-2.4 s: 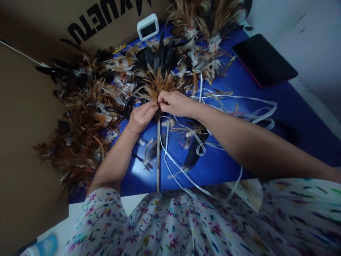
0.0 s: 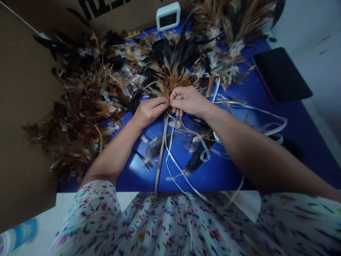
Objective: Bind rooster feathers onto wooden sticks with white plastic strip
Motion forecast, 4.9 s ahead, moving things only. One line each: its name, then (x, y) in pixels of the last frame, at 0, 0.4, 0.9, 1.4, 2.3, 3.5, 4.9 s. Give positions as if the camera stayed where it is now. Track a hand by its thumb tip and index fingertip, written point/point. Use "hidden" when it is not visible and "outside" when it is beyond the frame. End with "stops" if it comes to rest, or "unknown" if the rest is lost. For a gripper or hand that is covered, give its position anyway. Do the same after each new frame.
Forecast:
wooden stick with bound brown and black feathers: (172, 83) (172, 83) (172, 83) (171, 83) (167, 81) (168, 88) (170, 90)
left hand: (166, 109)/(170, 107) (167, 108)/(169, 107) (166, 108)/(168, 107) (166, 104)/(167, 104) (169, 103)/(165, 104) (171, 106)/(167, 104) (173, 108)/(164, 108)
right hand: (169, 106)/(171, 104) (166, 106)/(170, 104) (166, 104)/(172, 103) (165, 104)/(172, 101) (168, 98)/(169, 93) (166, 101)/(176, 107) (166, 113)/(170, 109)

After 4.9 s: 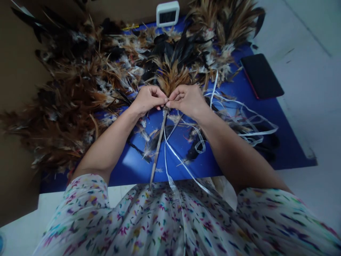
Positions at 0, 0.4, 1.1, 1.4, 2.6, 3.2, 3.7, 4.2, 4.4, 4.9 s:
wooden stick with bound brown and black feathers: (170, 82) (170, 80) (169, 78) (170, 73) (167, 79) stops
left hand: (173, 100)/(164, 100) (168, 101)/(162, 99) (164, 100)/(162, 102) (164, 99)/(163, 100) (161, 96)/(160, 98) (163, 97)/(159, 100) stops
right hand: (166, 105)/(169, 101) (170, 99)/(167, 98) (168, 100)/(166, 97) (162, 98)/(166, 93) (166, 98)/(163, 97) (167, 100)/(165, 99) (167, 100)/(166, 99) (165, 99)/(167, 99) (165, 100)/(166, 98) (168, 100)/(167, 100)

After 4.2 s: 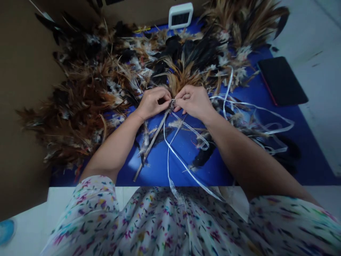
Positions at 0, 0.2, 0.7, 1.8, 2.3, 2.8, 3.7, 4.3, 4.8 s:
wooden stick with bound brown and black feathers: (180, 80) (180, 81) (180, 81) (179, 80) (179, 80) (180, 80) (177, 74) (169, 72) (122, 62)
white plastic strip: (185, 166) (185, 166) (184, 166) (185, 165) (185, 165) (186, 165) (183, 166) (183, 172) (175, 164)
left hand: (173, 101)/(168, 104) (173, 102)/(168, 104) (174, 102)/(168, 104) (170, 100)/(167, 101) (172, 100)/(168, 101) (173, 100)/(168, 101) (169, 80)/(164, 89) (169, 87)/(168, 94) (123, 71)/(129, 82)
right hand: (174, 102)/(176, 101) (174, 102)/(176, 101) (177, 102)/(176, 102) (177, 99)/(176, 99) (176, 101)/(177, 99) (177, 101)/(180, 98) (179, 91)/(181, 88) (197, 81)/(197, 78) (262, 136)/(255, 131)

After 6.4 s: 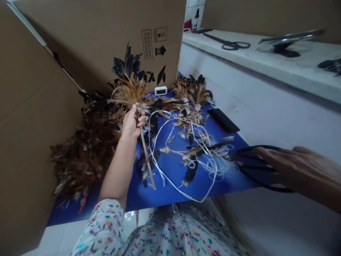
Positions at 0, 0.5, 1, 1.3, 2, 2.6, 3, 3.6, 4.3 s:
wooden stick with bound brown and black feathers: (134, 100) (134, 101) (136, 99) (136, 98) (142, 100) (145, 102) (146, 103) (149, 103) (150, 103)
large black-handled scissors: (238, 162) (252, 154) (279, 140) (182, 150) (170, 143) (171, 144) (171, 144) (174, 145) (174, 144)
left hand: (136, 102)/(141, 108) (133, 106)/(138, 107) (140, 105)/(140, 111) (139, 104)/(139, 110) (147, 106)/(146, 111) (148, 105)/(148, 110) (151, 106)/(151, 112) (151, 107)/(152, 113) (153, 107)/(152, 114)

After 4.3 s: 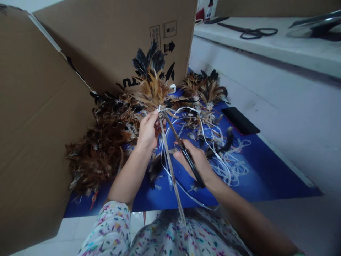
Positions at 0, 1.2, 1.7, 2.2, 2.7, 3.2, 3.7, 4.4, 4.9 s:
wooden stick with bound brown and black feathers: (158, 104) (159, 104) (150, 101) (151, 104) (154, 116) (135, 121) (127, 124) (143, 126) (165, 122)
white plastic strip: (184, 190) (183, 189) (191, 195) (191, 195) (191, 195) (191, 195) (167, 157) (162, 140) (173, 152)
large black-handled scissors: (183, 147) (188, 146) (215, 156) (220, 153) (220, 153) (223, 154) stops
left hand: (161, 108)/(160, 115) (162, 109)/(162, 115) (159, 113)/(156, 110) (153, 113)/(152, 115) (155, 122)/(152, 126) (139, 125)/(136, 132) (126, 127)/(130, 128) (148, 133)/(147, 134) (158, 139)/(158, 136)
right hand: (174, 153)/(176, 147) (179, 149)/(180, 145) (211, 162)/(215, 153) (227, 161)/(225, 151) (229, 162)/(226, 151) (196, 189)/(195, 179) (185, 162)/(185, 165) (155, 149)/(160, 152) (164, 156)/(168, 158)

